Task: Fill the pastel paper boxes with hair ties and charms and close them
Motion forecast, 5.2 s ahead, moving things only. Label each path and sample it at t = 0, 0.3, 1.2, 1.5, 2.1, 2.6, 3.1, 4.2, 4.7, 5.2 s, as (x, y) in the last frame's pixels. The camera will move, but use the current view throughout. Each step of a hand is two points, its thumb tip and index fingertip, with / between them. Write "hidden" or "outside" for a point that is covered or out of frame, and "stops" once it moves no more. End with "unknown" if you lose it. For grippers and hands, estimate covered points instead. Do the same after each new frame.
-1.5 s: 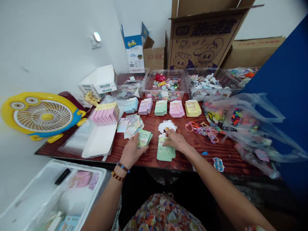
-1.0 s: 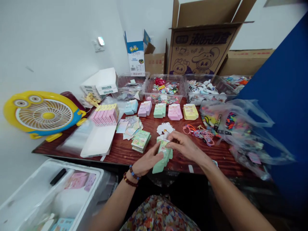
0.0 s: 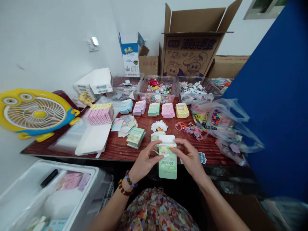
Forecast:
green paper box: (167, 160) (168, 168) (166, 172) (164, 169) (166, 152) (151, 156) (154, 162) stops
pale blue card: (117, 124) (117, 124) (117, 124) (117, 124) (117, 124) (117, 124) (117, 124) (115, 125) (125, 130) (124, 134)
left hand: (163, 157)/(162, 142) (165, 163)/(165, 149) (164, 166)/(161, 153) (162, 163)/(161, 148) (160, 162)/(156, 142) (157, 164)/(148, 147) (155, 175)/(149, 150) (154, 170)/(151, 150) (153, 168)/(151, 151) (156, 174)/(149, 149)
right hand: (172, 150)/(173, 143) (172, 149)/(173, 154) (170, 153)/(167, 156) (170, 158)/(162, 153) (171, 149)/(171, 149) (158, 139)/(159, 141) (132, 124)/(135, 124) (121, 126)/(122, 124) (127, 132)/(127, 128) (128, 129)/(130, 126)

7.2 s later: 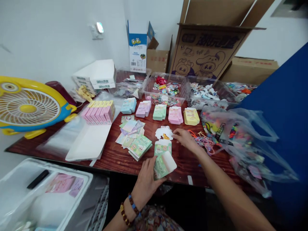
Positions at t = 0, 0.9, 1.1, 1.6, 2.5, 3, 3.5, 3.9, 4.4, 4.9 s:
green paper box: (164, 165) (167, 163) (169, 163) (175, 164) (175, 156) (181, 153) (183, 151) (186, 152) (190, 151) (183, 154)
red-orange hair tie: (192, 133) (192, 133) (192, 133) (192, 133) (191, 131) (194, 148) (192, 150) (196, 150) hidden hidden
left hand: (163, 177)/(159, 157) (166, 175)/(164, 154) (169, 175)/(166, 153) (172, 174)/(170, 156) (174, 166)/(170, 148) (182, 164)/(177, 145) (182, 162)/(179, 143) (184, 163)/(181, 143) (187, 161)/(183, 142) (183, 162)/(178, 146)
right hand: (173, 136)/(173, 135) (178, 158)/(177, 162) (176, 154)/(172, 158) (206, 142)/(203, 145) (193, 128)/(194, 131) (196, 142)/(197, 143) (198, 146)/(194, 147) (197, 148)/(197, 153) (199, 152)/(189, 150) (231, 133)/(229, 134)

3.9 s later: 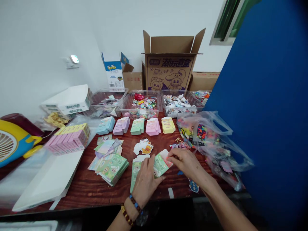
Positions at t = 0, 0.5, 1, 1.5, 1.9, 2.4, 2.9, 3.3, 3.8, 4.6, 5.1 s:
green paper box: (161, 164) (163, 161) (160, 167) (162, 168) (163, 169) (167, 169) (169, 165) (159, 164) (158, 184) (153, 207) (153, 213)
left hand: (161, 176)/(156, 155) (164, 173)/(158, 154) (162, 175)/(155, 158) (163, 176)/(157, 158) (164, 179)/(158, 160) (167, 181)/(161, 161) (169, 180)/(162, 159) (164, 177)/(153, 158) (154, 185)/(152, 167) (150, 202)/(148, 185) (150, 208)/(144, 188)
right hand: (167, 157)/(169, 162) (167, 161)/(162, 161) (201, 135)/(200, 136) (201, 136)/(200, 138) (204, 134)/(201, 135) (208, 135)/(207, 136) (182, 152)/(181, 153) (169, 164)/(164, 162) (164, 177)/(158, 169) (159, 182)/(157, 185) (156, 193)/(149, 188)

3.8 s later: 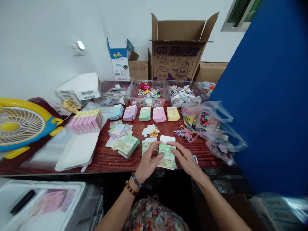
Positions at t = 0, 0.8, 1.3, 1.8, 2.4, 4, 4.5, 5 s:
green paper box: (167, 155) (164, 167) (164, 170) (162, 169) (161, 170) (127, 142) stops
green paper box: (147, 145) (147, 145) (147, 145) (147, 145) (147, 145) (153, 165) (162, 165) (165, 165)
left hand: (163, 154)/(162, 143) (162, 163)/(159, 153) (162, 167)/(157, 155) (159, 164)/(155, 150) (159, 166)/(160, 156) (157, 159)/(166, 158) (166, 162)/(162, 153) (162, 162)/(160, 149)
right hand: (171, 149)/(166, 145) (169, 150)/(167, 153) (167, 157)/(161, 155) (166, 159)/(157, 155) (168, 162)/(163, 160) (157, 152)/(159, 154) (164, 158)/(172, 161) (170, 156)/(173, 146)

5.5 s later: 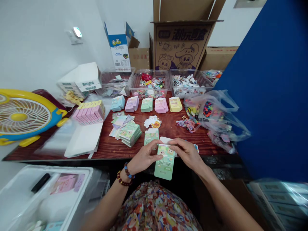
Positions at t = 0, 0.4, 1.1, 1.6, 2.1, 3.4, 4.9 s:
green paper box: (165, 160) (167, 166) (164, 165) (161, 166) (144, 153) (148, 147) (151, 136)
pale blue card: (121, 121) (121, 121) (121, 121) (121, 121) (121, 121) (124, 112) hidden
left hand: (165, 157)/(165, 146) (166, 160)/(162, 147) (163, 160)/(161, 142) (159, 158)/(159, 147) (153, 163)/(143, 143) (156, 161)/(148, 144) (156, 149)/(149, 132)
right hand: (171, 147)/(168, 146) (171, 145)/(172, 148) (170, 153)/(161, 146) (169, 152)/(167, 152) (146, 132)/(149, 135) (131, 108)/(134, 109) (160, 134)/(159, 136)

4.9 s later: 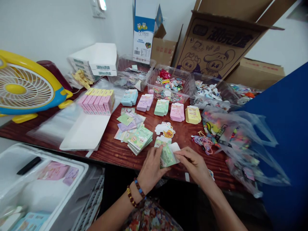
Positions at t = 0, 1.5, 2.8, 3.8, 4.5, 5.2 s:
green paper box: (169, 155) (175, 161) (193, 173) (197, 182) (188, 171) (188, 161)
yellow duck sticker: (168, 133) (186, 160) hidden (193, 180) hidden hidden
blue sticker with lettering: (211, 175) hidden (216, 175) (224, 177) (176, 139) (176, 139)
left hand: (168, 167)/(164, 145) (170, 170)/(172, 151) (184, 182)/(189, 165) (197, 192)/(197, 168) (187, 181)/(185, 160) (184, 169)/(186, 153)
right hand: (180, 154)/(177, 154) (192, 159)/(194, 164) (229, 174)/(225, 173) (246, 182)/(241, 182) (194, 142)/(190, 142) (228, 162)/(222, 163)

